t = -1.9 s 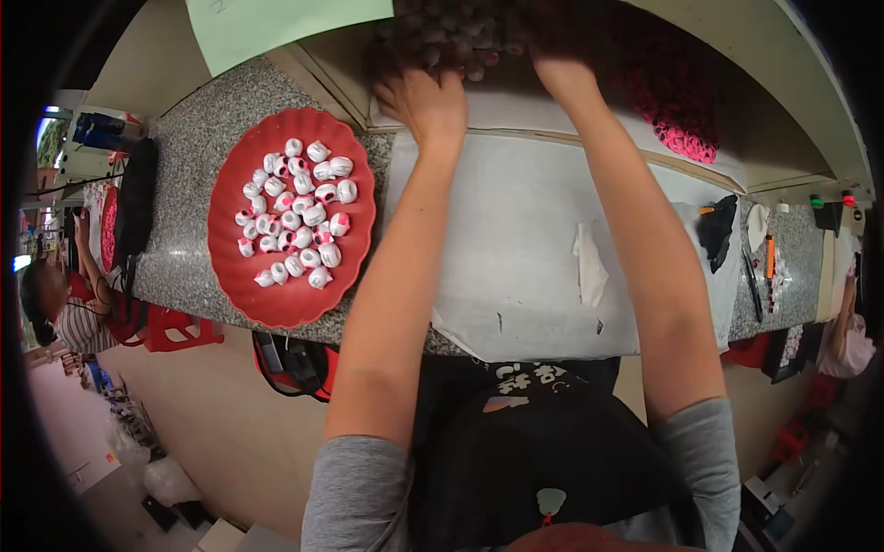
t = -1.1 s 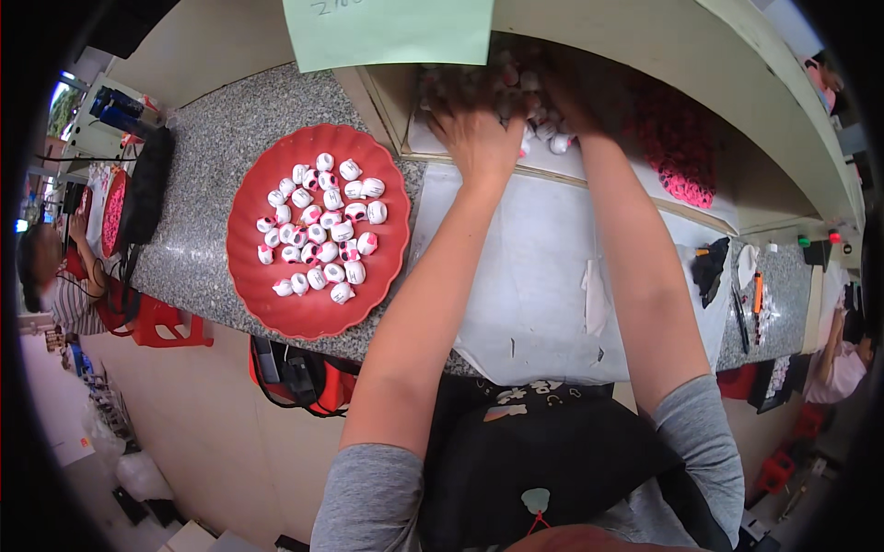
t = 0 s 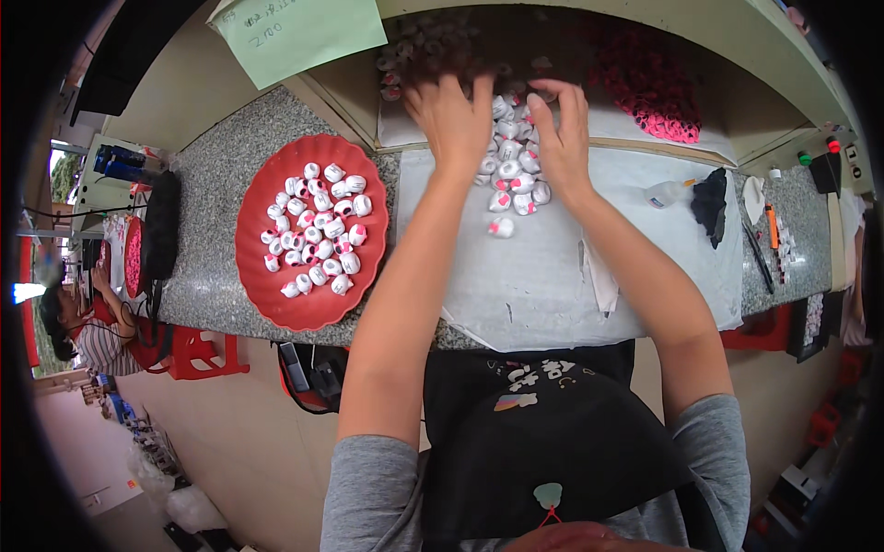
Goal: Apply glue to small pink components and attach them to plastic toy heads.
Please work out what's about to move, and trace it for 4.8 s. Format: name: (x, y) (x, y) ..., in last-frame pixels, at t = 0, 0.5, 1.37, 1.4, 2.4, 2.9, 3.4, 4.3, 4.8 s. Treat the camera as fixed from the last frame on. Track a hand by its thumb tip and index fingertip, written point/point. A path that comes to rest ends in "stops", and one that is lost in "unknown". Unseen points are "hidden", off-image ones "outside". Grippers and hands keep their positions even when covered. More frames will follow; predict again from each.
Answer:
bunch of white toy cat heads: (512, 152) (492, 161) (505, 150) (509, 153) (512, 166) stops
heap of tiny pink toy sunglasses: (652, 94) (652, 94) (652, 94) (652, 94) (652, 94) (658, 116) (622, 98) (632, 103) (643, 120)
left hand: (488, 72)/(458, 52) (455, 10)/outside (475, 39)/(448, 16) (480, 42)/(453, 18) (549, 42)/(544, 26) (629, 59)/(622, 43) (625, 43)/(618, 31) (624, 44)/(618, 32) (631, 124)/(621, 66)
right hand: (538, 101)/(541, 85) (531, 26)/(539, 5) (513, 66)/(509, 44) (513, 71)/(508, 50) (665, 59)/(674, 46) (668, 43)/(683, 24) (647, 112)/(648, 71) (674, 62)/(676, 45) (641, 86)/(633, 56)

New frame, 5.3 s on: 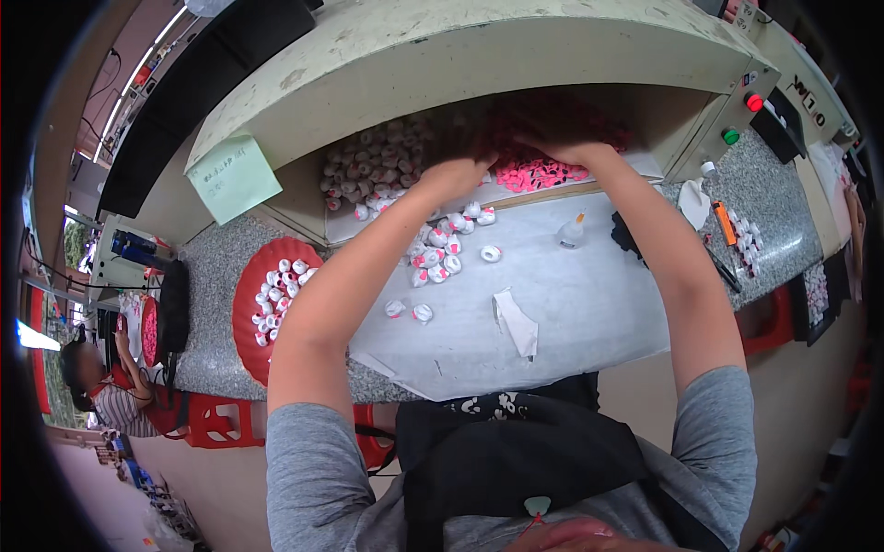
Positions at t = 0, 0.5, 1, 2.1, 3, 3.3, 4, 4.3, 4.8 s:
translucent glue bottle with orange nozzle: (572, 232) (572, 232) (558, 292) (506, 342) (510, 344) (505, 345) (500, 346) (537, 310) (535, 189)
white toy cat head with pink bow: hidden (463, 160) (459, 314) (451, 309) (452, 310) (452, 311) (453, 311) (446, 306) (440, 307)
left hand: (491, 155)/(482, 128) (469, 170)/(472, 152) (458, 325)/(463, 299) (464, 329)/(454, 291) (466, 329)/(456, 294) (468, 330)/(458, 294) (473, 330)/(464, 299) (459, 324)/(448, 291) (457, 323)/(446, 290)
right hand: (518, 139)/(512, 110) (583, 224)/(585, 191) (557, 304)/(557, 266) (489, 378)/(533, 333) (490, 370)/(530, 334) (489, 372)/(527, 335) (484, 369)/(520, 337) (525, 323)/(554, 296) (528, 198)/(529, 179)

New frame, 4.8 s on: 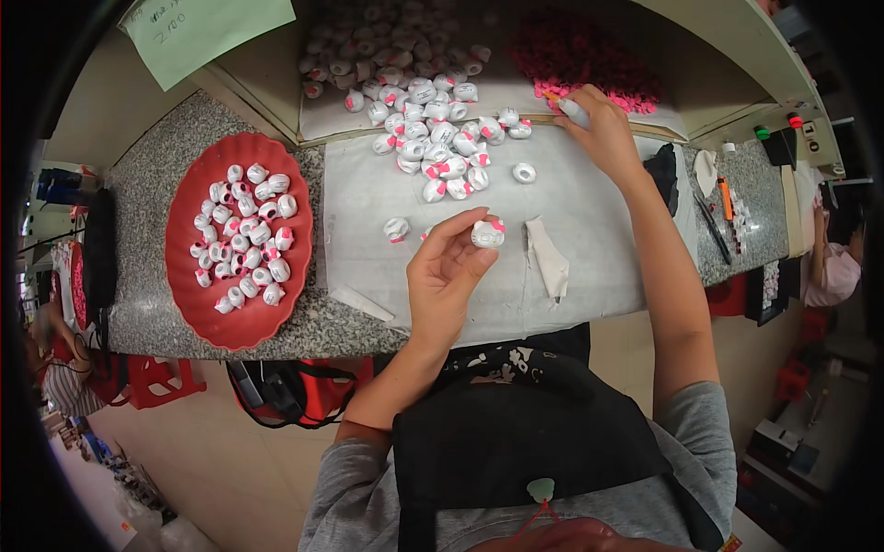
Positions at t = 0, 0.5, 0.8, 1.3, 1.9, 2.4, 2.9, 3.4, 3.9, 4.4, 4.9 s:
translucent glue bottle with orange nozzle: (573, 112) (568, 111) (604, 146) (585, 259) (577, 266) (578, 271) (578, 274) (577, 270) (564, 255) (573, 243) (638, 275)
white toy cat head with pink bow: (488, 233) (484, 230) (483, 232) (507, 244) (508, 254) (520, 280) (525, 277) (529, 274) (240, 164) stops
white toy cat head with pink bow: (396, 229) (396, 229) (396, 229) (396, 229) (396, 229) (396, 229) (396, 229) (396, 229) (396, 229) (398, 234) (498, 245)
tiny pink toy sunglasses: hidden hidden (566, 138) (524, 267) (515, 264) (530, 289) (529, 286) (525, 287) hidden hidden hidden
left hand: (495, 254)/(482, 210) (499, 252)/(486, 209) (496, 253)/(483, 210) (507, 263)/(508, 227) (511, 274)/(507, 239) (520, 293)/(520, 264) (520, 294)/(522, 260) (522, 298)/(519, 258) (377, 248)/(350, 227) (398, 244)/(399, 218) (497, 264)/(484, 224)
right hand: (563, 119)/(568, 99) (565, 123)/(568, 104) (576, 154)/(579, 142) (539, 272)/(546, 262) (529, 270)/(542, 254) (530, 296)/(533, 261) (533, 292)/(532, 258) (538, 289)/(531, 256) (527, 267)/(527, 205) (570, 260)/(562, 220) (630, 286)/(658, 258)

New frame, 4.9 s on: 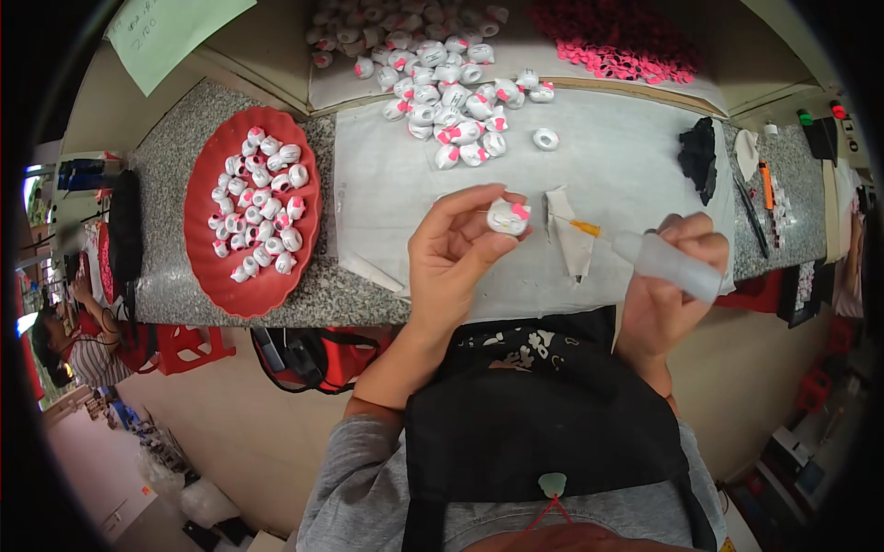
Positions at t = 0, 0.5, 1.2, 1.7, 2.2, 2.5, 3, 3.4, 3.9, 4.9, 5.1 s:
translucent glue bottle with orange nozzle: (663, 262) (617, 301) (614, 303) (610, 307) (633, 169) (592, 47) (563, 52) (636, 122) (598, 237) (587, 253) (587, 255)
white toy cat head with pink bow: (508, 217) (513, 225) (515, 227) (519, 227) (472, 199) (477, 203) (476, 201) (483, 203) (512, 216) (536, 259) (536, 260)
tiny pink toy sunglasses: hidden hidden hidden hidden hidden hidden hidden (577, 116) (526, 242) (537, 271) (537, 272)
left hand: (507, 238)/(494, 193) (519, 251)/(500, 201) (522, 255)/(504, 205) (525, 250)/(518, 211) (484, 226)/(459, 177) (489, 227)/(468, 180) (490, 224)/(469, 178) (494, 227)/(474, 182) (510, 236)/(508, 197) (523, 275)/(527, 243) (524, 277)/(526, 245)
right hand: (653, 274)/(688, 245) (581, 325)/(641, 292) (577, 325)/(639, 297) (574, 323)/(633, 296) (613, 177)/(622, 149) (581, 56)/(592, 45) (563, 58)/(564, 42) (593, 119)/(588, 115) (548, 243)/(552, 233) (538, 276)/(538, 237) (536, 283)/(540, 241)

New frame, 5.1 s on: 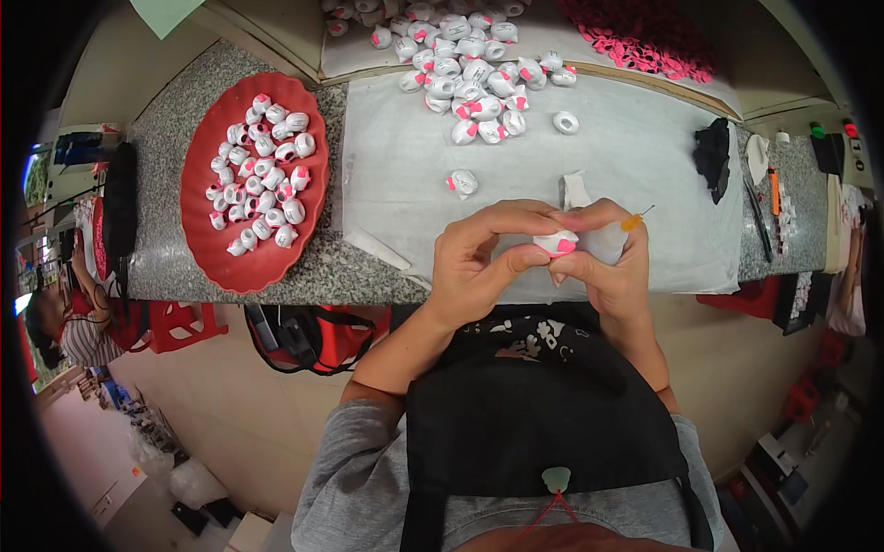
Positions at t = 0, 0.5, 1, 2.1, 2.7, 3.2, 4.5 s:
translucent glue bottle with orange nozzle: (606, 240) (604, 237) (583, 225) (685, 223) (635, 280) (635, 281) (655, 98)
white toy cat head with pink bow: (555, 241) (552, 232) (527, 226) hidden hidden hidden hidden
white toy cat head with pink bow: (565, 123) (565, 123) (565, 123) (534, 189) hidden hidden (485, 176)
left hand: (542, 258)/(547, 225) (540, 247)/(545, 218) (514, 249)/(509, 217) (539, 211)/(539, 167) unknown
right hand: (554, 266)/(560, 223) (556, 250)/(555, 211) (540, 238)/(536, 203) (679, 233)/(703, 209) (595, 306)/(658, 272) (596, 299)/(661, 273) (629, 104)/(629, 78)

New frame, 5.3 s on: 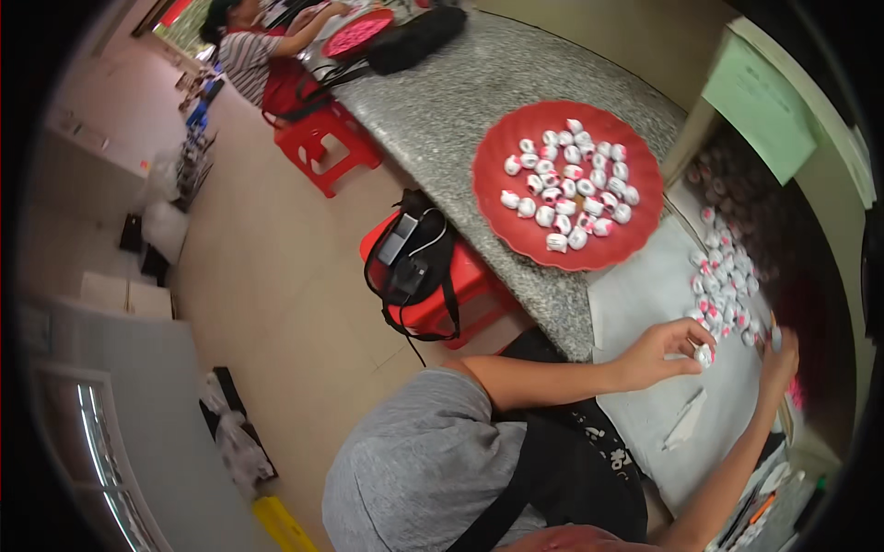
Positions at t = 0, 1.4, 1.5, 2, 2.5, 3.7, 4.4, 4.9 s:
translucent glue bottle with orange nozzle: (776, 338) (727, 425) (724, 429) (714, 438) (708, 438) (706, 435) (711, 422) (727, 443)
white toy cat head with pink bow: (704, 355) (700, 363) (699, 369) (698, 390) (697, 405) (689, 410) hidden hidden
white toy cat head with pink bow: (666, 329) (666, 329) (666, 329) (666, 329) (666, 329) (666, 329) (666, 329) (699, 361)
tiny pink toy sunglasses: hidden (706, 396) (705, 397) (691, 404) (691, 411) (684, 416) hidden hidden
left hand: (696, 370)/(710, 344) (690, 377)/(705, 347) (689, 382)/(704, 351) (684, 397)/(707, 381) (687, 411)/(705, 394) (680, 417)/(697, 403) (656, 331)/(680, 315) (691, 374)/(706, 355)
right hand: (773, 341)/(783, 329) (715, 404)/(715, 399) (714, 407)/(714, 403) (695, 414)/(702, 412) (686, 419)/(708, 404) (682, 424)/(698, 405) (700, 427)/(723, 396) (720, 453)/(736, 431)

